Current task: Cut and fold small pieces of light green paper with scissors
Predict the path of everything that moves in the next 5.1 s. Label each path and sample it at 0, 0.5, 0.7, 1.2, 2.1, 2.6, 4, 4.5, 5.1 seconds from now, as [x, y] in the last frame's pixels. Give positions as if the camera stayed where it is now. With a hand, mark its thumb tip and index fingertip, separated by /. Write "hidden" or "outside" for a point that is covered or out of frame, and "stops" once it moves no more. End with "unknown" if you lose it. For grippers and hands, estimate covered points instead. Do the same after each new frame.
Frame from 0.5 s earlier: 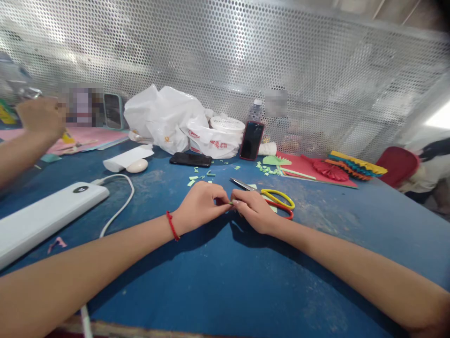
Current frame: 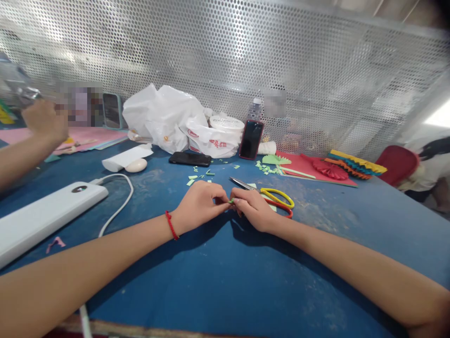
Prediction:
small light green paper piece: [231, 201] [231, 200] [230, 200] [231, 200] [229, 200] [229, 190] [233, 195] [235, 191] [232, 195]
small light green paper piece: hidden hidden hidden hidden hidden hidden hidden [230, 198] [234, 212]
left hand: [231, 204]/[226, 209] [228, 200]/[223, 207] [226, 200]/[222, 207] [230, 198]/[219, 205] [229, 203]/[230, 207] [227, 191]/[229, 198] [237, 203]/[231, 210] [237, 203]/[226, 206] [232, 193]/[229, 197]
right hand: [236, 201]/[239, 210] [234, 200]/[235, 203] [235, 200]/[236, 200] [233, 201]/[239, 207] [232, 200]/[234, 206] [231, 192]/[233, 203] [233, 187]/[237, 198] [235, 183]/[241, 195] [234, 187]/[236, 197]

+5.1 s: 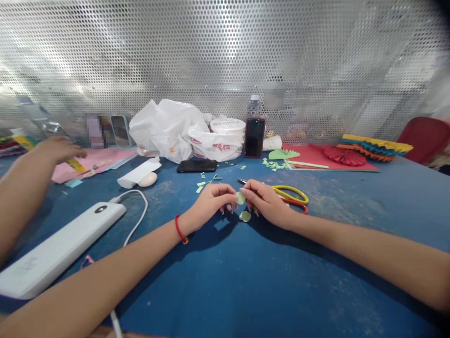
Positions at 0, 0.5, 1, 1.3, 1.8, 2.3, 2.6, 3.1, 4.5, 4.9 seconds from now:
right hand: [241, 190]/[245, 200] [242, 200]/[238, 195] [240, 198]/[241, 197] [240, 199]/[244, 197] [246, 193]/[241, 195] [245, 193]/[242, 195] [245, 193]/[240, 195] [245, 194]/[240, 196] [242, 193]/[247, 191] [243, 192]/[241, 191]

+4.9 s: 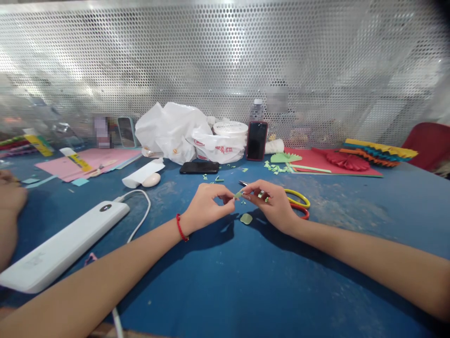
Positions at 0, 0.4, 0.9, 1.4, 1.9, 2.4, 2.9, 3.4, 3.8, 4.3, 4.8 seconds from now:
right hand: [245, 195]/[243, 194] [246, 196]/[241, 197] [247, 198]/[242, 201] [241, 203]/[241, 192] [242, 201]/[246, 197] [243, 202]/[242, 202] [242, 201]/[242, 201] [240, 204]/[242, 201] [241, 201]/[242, 202] stops

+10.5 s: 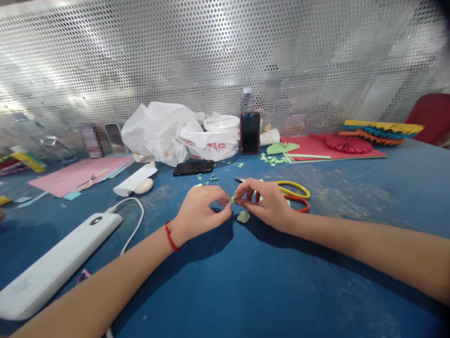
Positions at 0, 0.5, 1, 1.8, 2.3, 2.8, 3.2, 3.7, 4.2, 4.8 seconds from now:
left hand: [228, 205]/[229, 209] [230, 202]/[230, 205] [233, 200]/[231, 204] [235, 203]/[233, 206] [234, 199]/[234, 205] [241, 205]/[234, 205] [238, 209]/[229, 211] [242, 210]/[233, 213] [240, 210]/[231, 214] [239, 199]/[231, 211]
right hand: [236, 201]/[238, 199] [236, 199]/[238, 195] [237, 198]/[242, 197] [235, 199]/[243, 197] [235, 198]/[241, 192] [235, 201]/[244, 191] stops

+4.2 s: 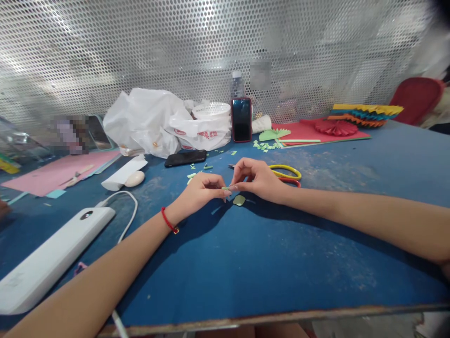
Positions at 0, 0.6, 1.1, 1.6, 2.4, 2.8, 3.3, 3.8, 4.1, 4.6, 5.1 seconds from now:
small light green paper piece: [226, 189] [229, 184] [230, 181] [254, 135] hidden hidden hidden hidden hidden hidden hidden
small light green paper piece: [239, 200] [239, 200] [239, 200] [239, 200] [235, 202] [228, 187] [231, 184] [226, 177] [227, 176] [230, 188] [229, 186]
left hand: [235, 192]/[226, 198] [234, 182]/[227, 195] [228, 181]/[225, 190] [222, 169]/[217, 153] [221, 171]/[219, 157] [228, 173]/[226, 183] [231, 182]/[229, 187] [227, 176]/[227, 178] [225, 174]/[228, 178] [230, 187]/[229, 192] [227, 186]/[227, 191]
right hand: [229, 191]/[238, 178] [230, 187]/[239, 176] [231, 184]/[242, 173] [255, 139]/[265, 130] [240, 204]/[235, 202] [234, 189]/[230, 188] [232, 188]/[233, 183] [232, 185]/[232, 178] [232, 178]/[233, 176] [232, 180]/[232, 177] [228, 189]/[228, 179]

